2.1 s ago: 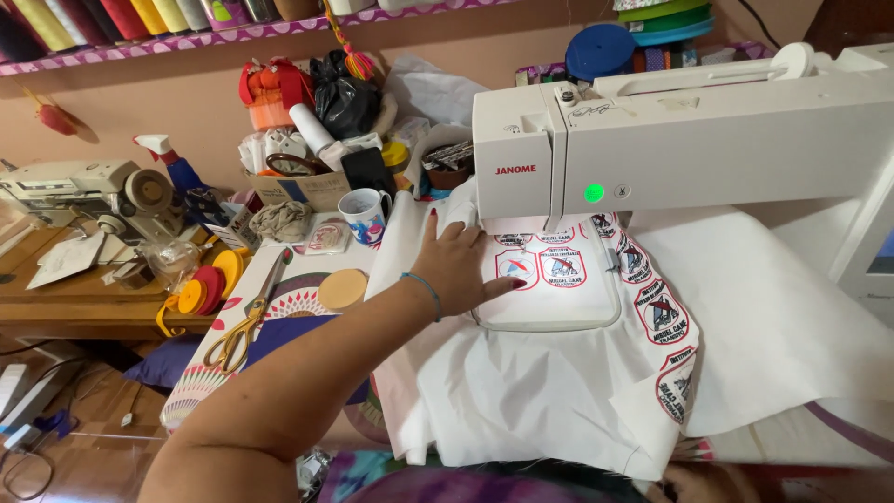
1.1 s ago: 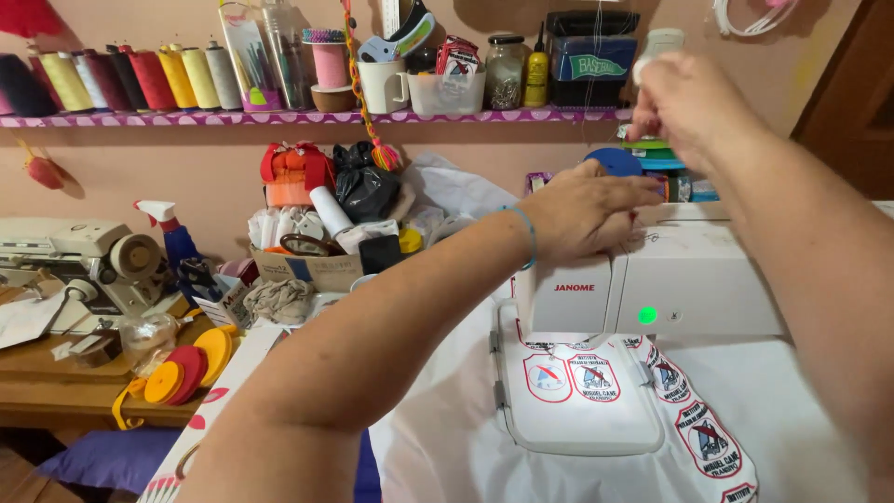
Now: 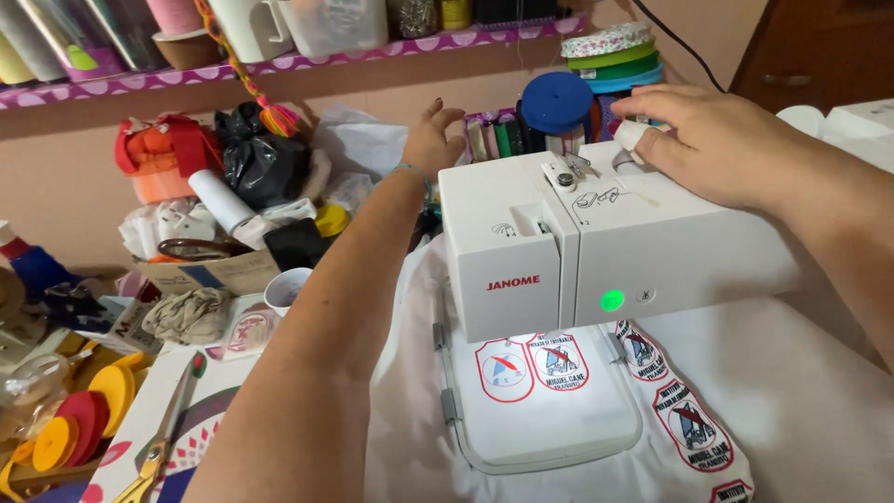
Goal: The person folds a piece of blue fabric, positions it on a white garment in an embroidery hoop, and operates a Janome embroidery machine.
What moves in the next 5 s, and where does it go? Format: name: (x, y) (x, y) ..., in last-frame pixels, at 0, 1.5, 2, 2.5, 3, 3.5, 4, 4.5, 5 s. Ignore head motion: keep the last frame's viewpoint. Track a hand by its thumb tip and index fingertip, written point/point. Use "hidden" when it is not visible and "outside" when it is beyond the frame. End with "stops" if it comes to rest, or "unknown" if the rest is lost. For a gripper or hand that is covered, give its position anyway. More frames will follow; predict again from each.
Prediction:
thin dark embroidery thread: hidden hidden hidden (262, 13) (399, 89) (320, 120) (222, 172) (421, 52) (538, 124)
left hand: (459, 142)/(465, 116) (362, 111)/(361, 81) unknown
right hand: (645, 140)/(618, 109) (628, 139)/(615, 123) (645, 70)/(638, 89) (286, 35)/(289, 79) outside/(532, 3) (499, 82)/(488, 63) (249, 201)/(227, 158) (469, 58)/(470, 54) (591, 51)/(570, 21)

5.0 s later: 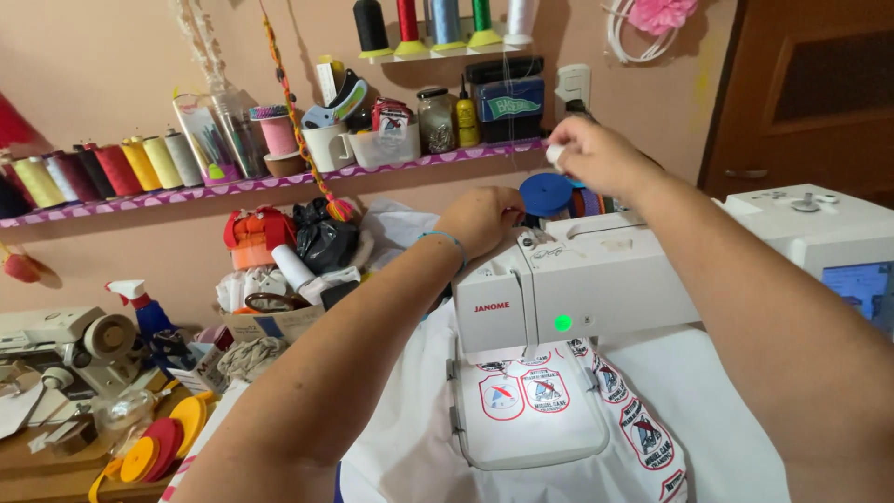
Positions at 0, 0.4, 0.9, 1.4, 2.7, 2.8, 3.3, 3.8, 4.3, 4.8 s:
thin dark embroidery thread: (532, 207) (523, 222) (540, 223) (555, 224) (518, 240) (518, 242) (526, 280) (527, 291) (527, 300) (524, 302)
left hand: (514, 210)/(522, 210) (504, 232)/(506, 229) (526, 215)/(525, 215) (524, 233)/(523, 238) (460, 271)/(468, 275) (471, 274)/(479, 274) (509, 348)/(524, 334) (500, 323)/(513, 318) (506, 392)/(510, 386) (480, 398)/(483, 396)
right hand: (563, 160)/(547, 143) (552, 225)/(532, 228) (563, 224)/(545, 225) (564, 228)/(547, 222) (565, 218)/(548, 216) (567, 214)/(551, 210) (577, 197)/(562, 203) (572, 203)/(562, 203) (572, 209)/(560, 205) (570, 220)/(559, 212)

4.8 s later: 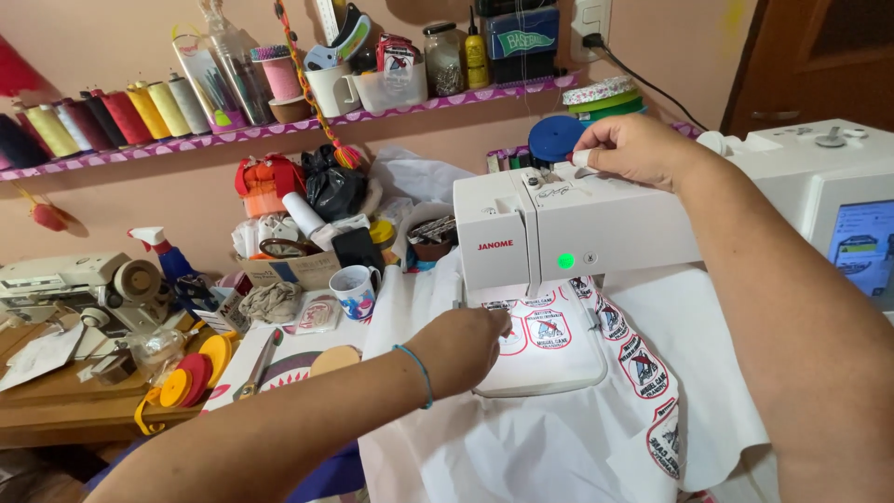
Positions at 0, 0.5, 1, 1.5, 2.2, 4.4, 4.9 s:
thin dark embroidery thread: (535, 246) (532, 238) (519, 199) (526, 244) (511, 311) hidden hidden
left hand: (489, 337)/(492, 336) (512, 195)/(529, 202) (464, 178)/(479, 184) (506, 286)/(519, 284) (474, 361)/(493, 346) unknown
right hand: (586, 161)/(575, 154) (585, 163)/(574, 154) (587, 162)/(576, 153) (569, 232)/(545, 215) (572, 311)/(525, 306) unknown

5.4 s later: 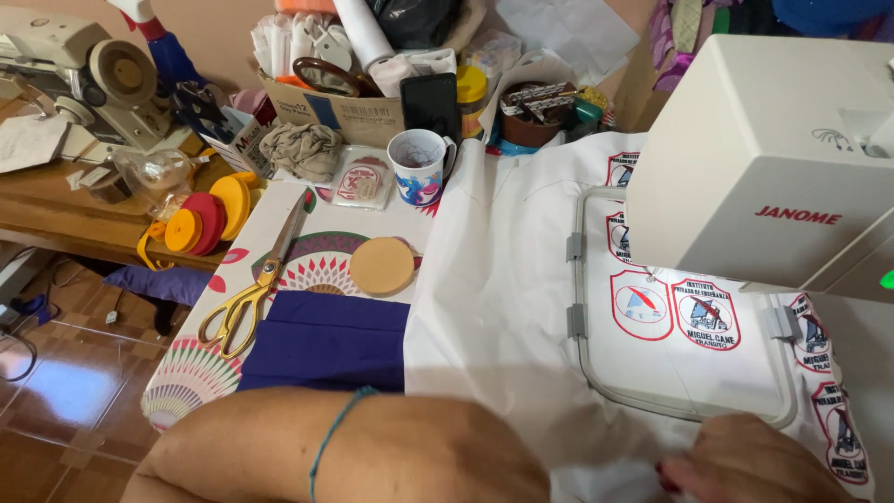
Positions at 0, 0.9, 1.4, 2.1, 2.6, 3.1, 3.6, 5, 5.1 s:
thin dark embroidery thread: (687, 391) (710, 442) (761, 348) (655, 290) (655, 289) (652, 293) stops
left hand: outside (449, 144)/(461, 115) (623, 339)/(608, 303) (620, 314)/(623, 294) (617, 315)/(625, 286) (616, 313)/(625, 286) stops
right hand: (681, 489)/(674, 488) outside (851, 430)/(820, 399) (689, 310)/(689, 297) (675, 312)/(683, 300) (670, 311)/(681, 300) (673, 305)/(681, 299) stops

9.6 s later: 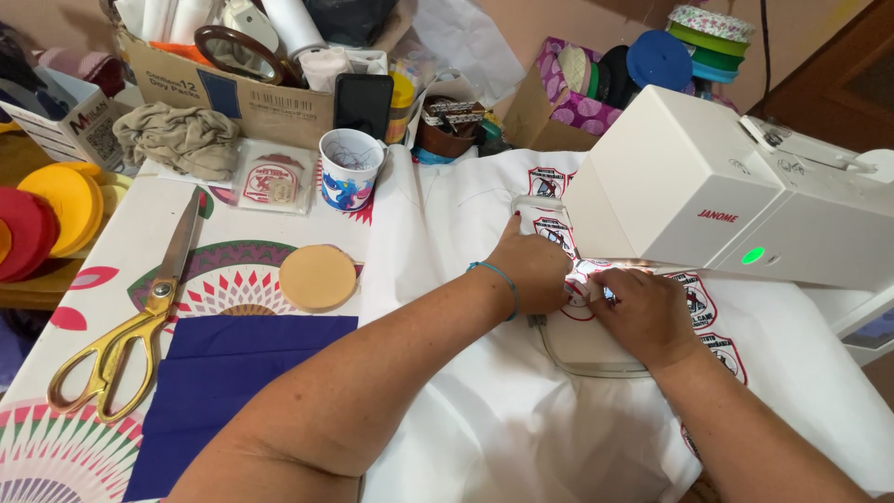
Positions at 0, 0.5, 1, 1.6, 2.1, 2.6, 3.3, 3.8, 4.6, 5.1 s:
thin dark embroidery thread: (580, 278) (577, 279) (578, 278) (579, 276) (578, 277) (581, 279) (580, 277) (581, 273) (578, 268) (584, 258)
left hand: (563, 293)/(558, 280) (562, 293)/(559, 279) (563, 296)/(560, 279) (561, 292)/(558, 281) (561, 294)/(558, 281) (562, 293)/(559, 278) (560, 294)/(559, 281) (559, 289)/(562, 277) (561, 291)/(569, 275) (553, 289)/(579, 271)
right hand: (596, 289)/(600, 280) (603, 292)/(599, 281) (597, 289)/(602, 283) (600, 291)/(601, 279) (600, 290)/(598, 281) (601, 290)/(602, 284) (597, 290)/(602, 276) (598, 283)/(594, 275) (598, 279)/(592, 267) (682, 310)/(690, 299)

